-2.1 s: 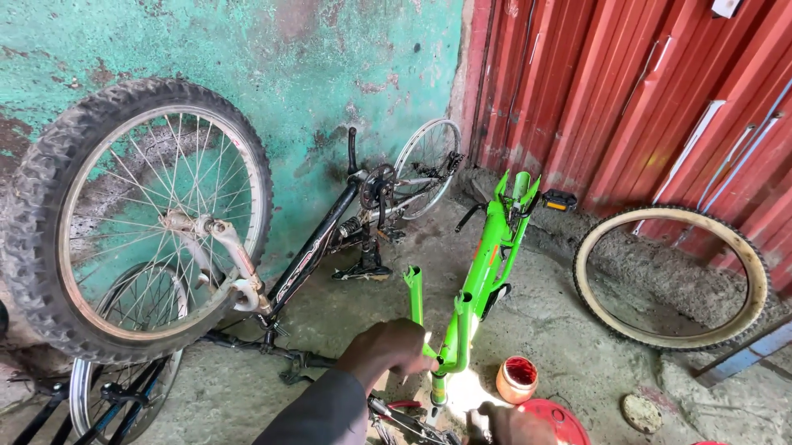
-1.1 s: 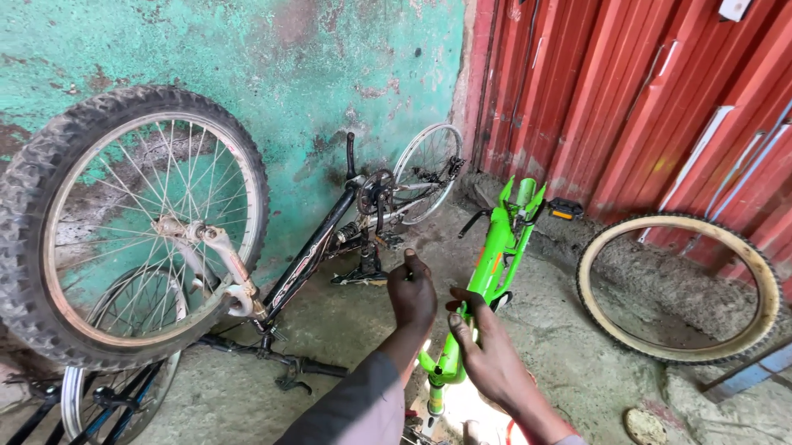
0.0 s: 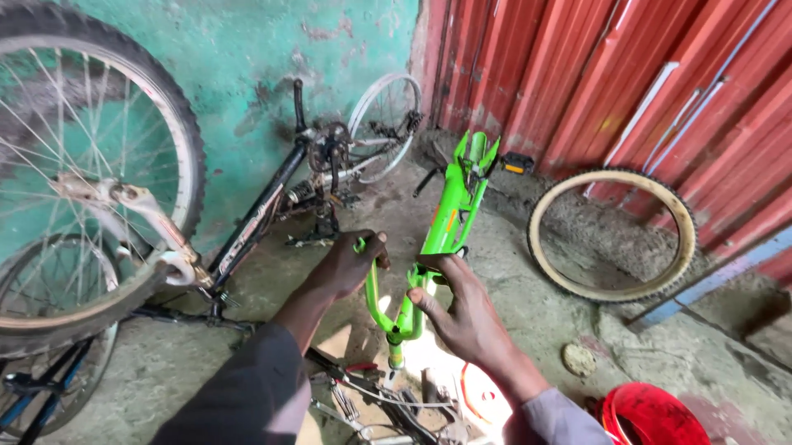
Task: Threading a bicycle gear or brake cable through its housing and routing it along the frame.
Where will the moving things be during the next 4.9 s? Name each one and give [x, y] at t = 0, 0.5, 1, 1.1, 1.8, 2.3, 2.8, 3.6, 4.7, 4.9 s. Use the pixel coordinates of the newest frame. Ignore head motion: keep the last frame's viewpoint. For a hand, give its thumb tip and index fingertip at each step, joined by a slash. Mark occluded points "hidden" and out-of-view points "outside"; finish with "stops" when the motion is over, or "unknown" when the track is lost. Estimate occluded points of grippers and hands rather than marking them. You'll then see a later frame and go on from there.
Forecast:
thin silver inner cable: [402, 402] [402, 402] [402, 402] [402, 402] [402, 402] [402, 402] [402, 402] [402, 402] [437, 350] [430, 337]
left hand: [381, 238]/[384, 264] [392, 253]/[393, 274] [448, 267]/[425, 237] [457, 278]/[446, 248] [441, 257]/[446, 284] [411, 345]/[387, 332] [404, 318]/[380, 313] [402, 239]/[386, 229] [404, 307]/[408, 292] [434, 305]/[436, 281]
right hand: [408, 293]/[420, 258] [426, 301]/[432, 269] [491, 322]/[496, 300] [493, 325]/[496, 299] [466, 340]/[466, 323] [482, 359]/[479, 341] [478, 359]/[475, 340] [453, 311]/[457, 307] [480, 322]/[481, 335] [465, 306]/[480, 309]

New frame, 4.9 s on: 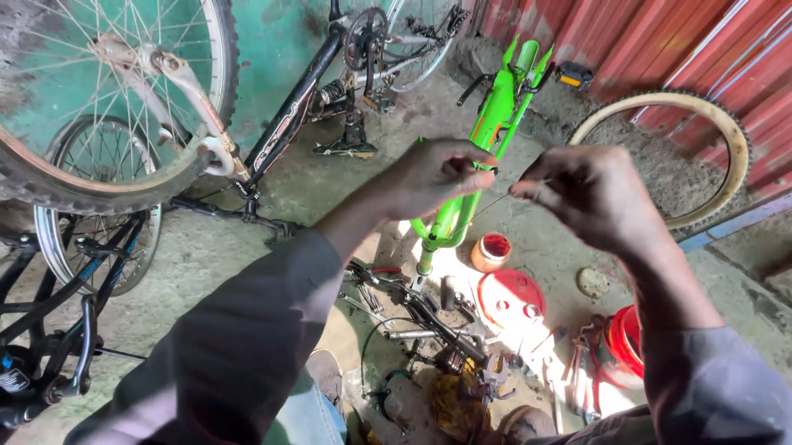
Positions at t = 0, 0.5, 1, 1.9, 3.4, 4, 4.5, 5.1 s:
thin silver inner cable: [495, 200] [478, 97] outside [582, 65] [436, 186] [398, 255] [376, 297] [377, 299]
left hand: [486, 186]/[488, 166] [370, 79]/[364, 104] [445, 89]/[437, 100] [460, 223]/[443, 220] [418, 165]/[403, 162] [397, 210]/[372, 209] [358, 266]/[353, 270] [375, 284]/[376, 282]
right hand: [518, 189]/[531, 194] [606, 136]/[601, 147] [547, 120]/[535, 111] [578, 111]/[573, 107] [466, 219]/[472, 208] [465, 263]/[471, 258] [378, 309]/[383, 308] [389, 301]/[384, 300]

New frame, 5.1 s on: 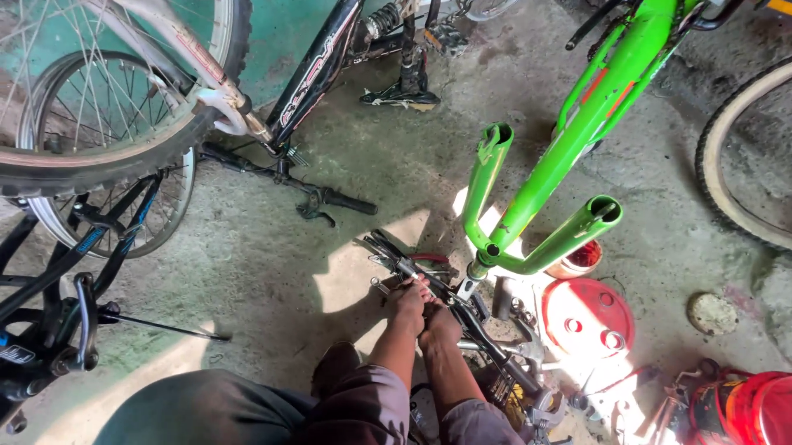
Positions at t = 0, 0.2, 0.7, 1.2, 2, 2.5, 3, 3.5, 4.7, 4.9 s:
thin silver inner cable: [421, 297] [424, 299] [425, 304] [425, 306] [425, 302] [437, 304] [446, 306] [451, 306] [564, 295] [772, 342]
left hand: [420, 282]/[422, 278] [427, 286]/[425, 280] [414, 279]/[411, 281] [410, 279]/[409, 281] [410, 282]/[413, 280] [436, 288]/[440, 293] [439, 284]/[422, 298] [448, 282]/[434, 296] [530, 320]/[526, 285] [733, 373]/[746, 349]
right hand: [435, 302]/[429, 298] [433, 304]/[429, 306] [444, 306]/[435, 308] [444, 308]/[435, 308] [443, 313]/[434, 310] [450, 315]/[437, 312] [484, 306]/[452, 313] [472, 308]/[450, 304] [615, 307]/[600, 299] outside

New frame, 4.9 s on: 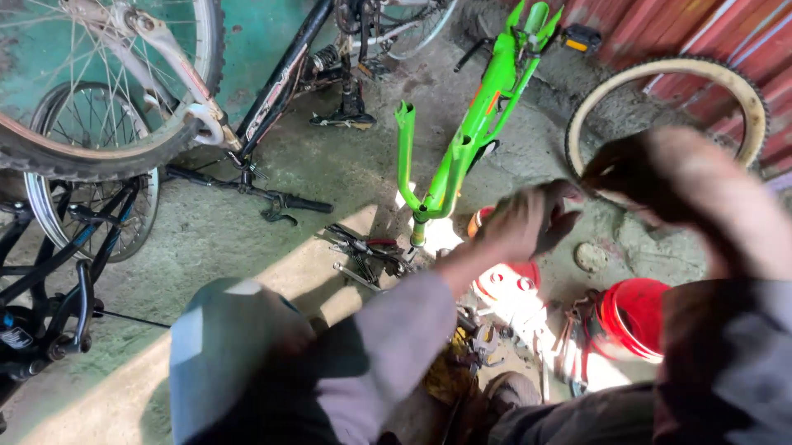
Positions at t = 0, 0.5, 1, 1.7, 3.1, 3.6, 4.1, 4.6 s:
thin silver inner cable: [582, 194] [580, 157] [549, 152] [548, 117] [597, 88] [538, 120] [559, 90] [517, 138]
left hand: [568, 216]/[570, 199] [483, 160]/[466, 170] [446, 159]/[434, 169] [448, 143]/[459, 135] [463, 111]/[471, 63] [508, 123]/[505, 123] [437, 84]/[442, 63] [505, 139]/[510, 132]
right hand: [635, 178]/[603, 175] [692, 179]/[705, 198] [667, 187]/[675, 206] [612, 164]/[610, 156] [650, 119]/[640, 124] [557, 126]/[561, 124] [609, 121]/[602, 131] [535, 142]/[532, 143]

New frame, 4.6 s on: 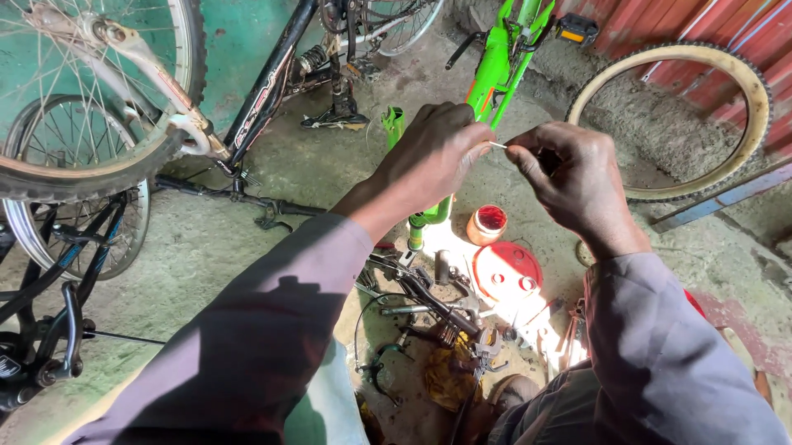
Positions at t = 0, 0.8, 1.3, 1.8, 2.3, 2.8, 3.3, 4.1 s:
thin silver inner cable: [497, 145] [511, 111] [527, 220] hidden hidden hidden hidden hidden
long black cable housing: [730, 235] [730, 235] [730, 235] [730, 235] [582, 152] [648, 137] [660, 28] [535, 130]
left hand: [485, 147]/[490, 138] [460, 113]/[459, 119] [470, 307]/[467, 319] [451, 323]/[457, 321] [448, 255]/[479, 261] [503, 278]/[512, 282] [555, 75]/[589, 88] outside
right hand: [516, 149]/[513, 150] [548, 134]/[541, 137] [584, 138]/[570, 155] [532, 227]/[533, 235] [509, 232]/[502, 213] [590, 180]/[586, 191] [595, 142]/[602, 150] [690, 136]/[703, 145]

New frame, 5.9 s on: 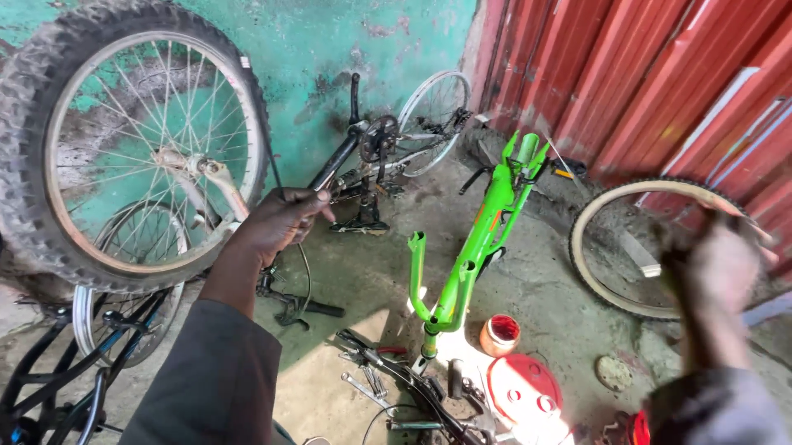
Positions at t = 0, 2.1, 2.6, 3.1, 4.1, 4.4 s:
thin silver inner cable: [563, 161] [690, 168] [582, 165] [478, 175] [522, 204] [525, 202]
long black cable housing: [285, 204] [396, 317] stops
left hand: [322, 196]/[327, 216] [465, 377]/[468, 365] [417, 194]/[425, 191] [141, 156]/[150, 190] [488, 206]/[497, 198] [472, 204]/[481, 190]
right hand: [664, 235]/[711, 210] [769, 214]/[746, 205] [711, 181]/[691, 178] unknown

